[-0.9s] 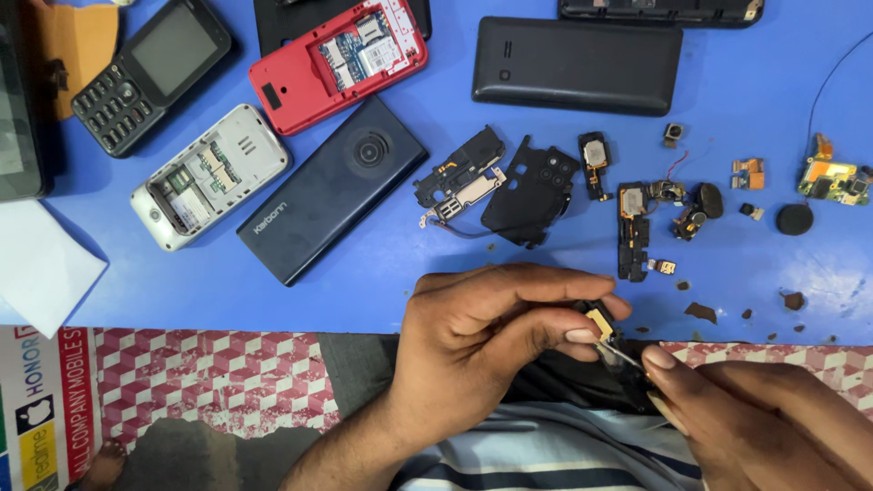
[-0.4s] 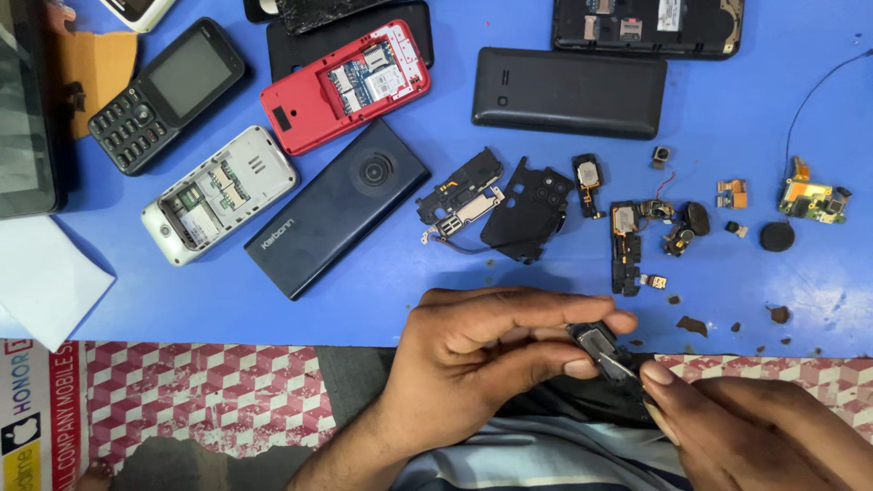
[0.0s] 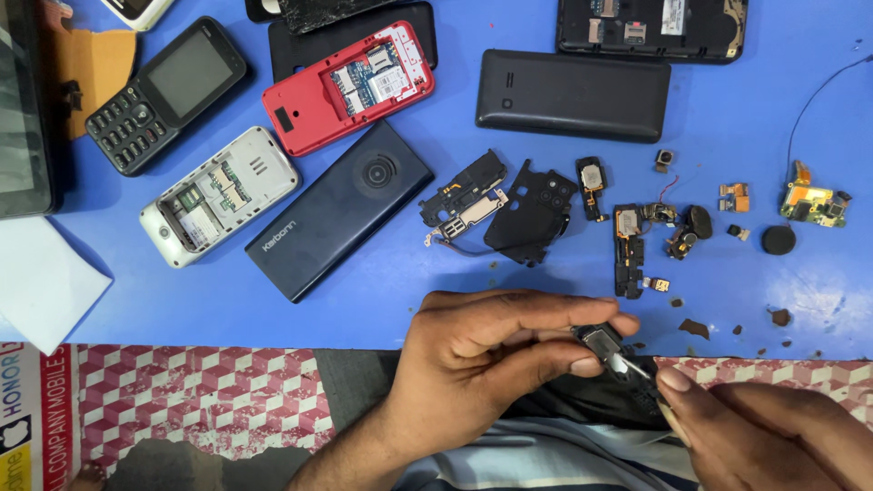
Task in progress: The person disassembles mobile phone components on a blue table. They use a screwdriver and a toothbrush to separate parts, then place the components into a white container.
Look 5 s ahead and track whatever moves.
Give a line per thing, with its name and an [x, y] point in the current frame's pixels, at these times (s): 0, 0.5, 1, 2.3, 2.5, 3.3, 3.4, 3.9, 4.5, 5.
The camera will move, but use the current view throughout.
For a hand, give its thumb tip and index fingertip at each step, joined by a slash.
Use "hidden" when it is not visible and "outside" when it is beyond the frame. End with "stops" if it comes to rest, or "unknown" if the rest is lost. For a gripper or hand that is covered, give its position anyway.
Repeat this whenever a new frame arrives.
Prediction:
small black phone speaker module: [614, 359] [611, 357] [614, 356] [606, 344] [610, 349] [617, 346] [615, 346] [614, 347] [617, 340] [606, 321]
thin screwdriver with orange handle: [666, 400] [662, 398] [666, 390] [652, 376] [652, 377] [660, 371] [657, 372] [657, 371] [652, 365] [631, 357]
left hand: [581, 353]/[607, 303] [579, 353]/[605, 303] [579, 353]/[603, 309] [565, 342]/[586, 301] [563, 344]/[587, 305] [569, 344]/[592, 299] [570, 345]/[593, 300] [572, 344]/[596, 298] [574, 336]/[590, 297] [555, 313]/[562, 299]
right hand: [672, 429]/[677, 384] [660, 407]/[667, 379] [673, 413]/[675, 380] [663, 385]/[659, 353] [664, 386]/[661, 358] [684, 425]/[672, 365] [684, 426]/[676, 366] [689, 429]/[669, 362] [639, 398]/[631, 345] [631, 366]/[641, 344]

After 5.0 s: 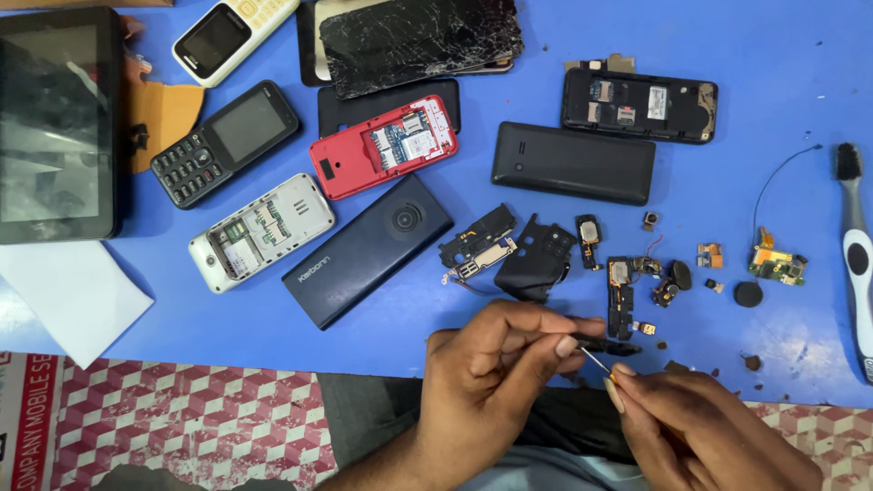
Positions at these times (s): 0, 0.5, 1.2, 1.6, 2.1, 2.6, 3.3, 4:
small black phone speaker module: [603, 345] [604, 346] [593, 349] [599, 344] [606, 369] [594, 377] [590, 363] [581, 358]
thin screwdriver with orange handle: [622, 385] [618, 387] [621, 382] [634, 380] [649, 400] [663, 403] [648, 397] [693, 411]
left hand: [559, 337]/[565, 325] [553, 333]/[560, 323] [554, 331]/[564, 321] [559, 341]/[584, 303] [582, 381]/[604, 341] [583, 390]/[609, 336] [582, 384]/[601, 335] [563, 387]/[576, 355]
right hand: [622, 393]/[631, 372] [617, 386]/[625, 371] [612, 379]/[620, 371] [641, 395]/[647, 371] [660, 414]/[663, 390] [666, 434]/[653, 384] [694, 421]/[669, 391] [658, 409]/[641, 378]

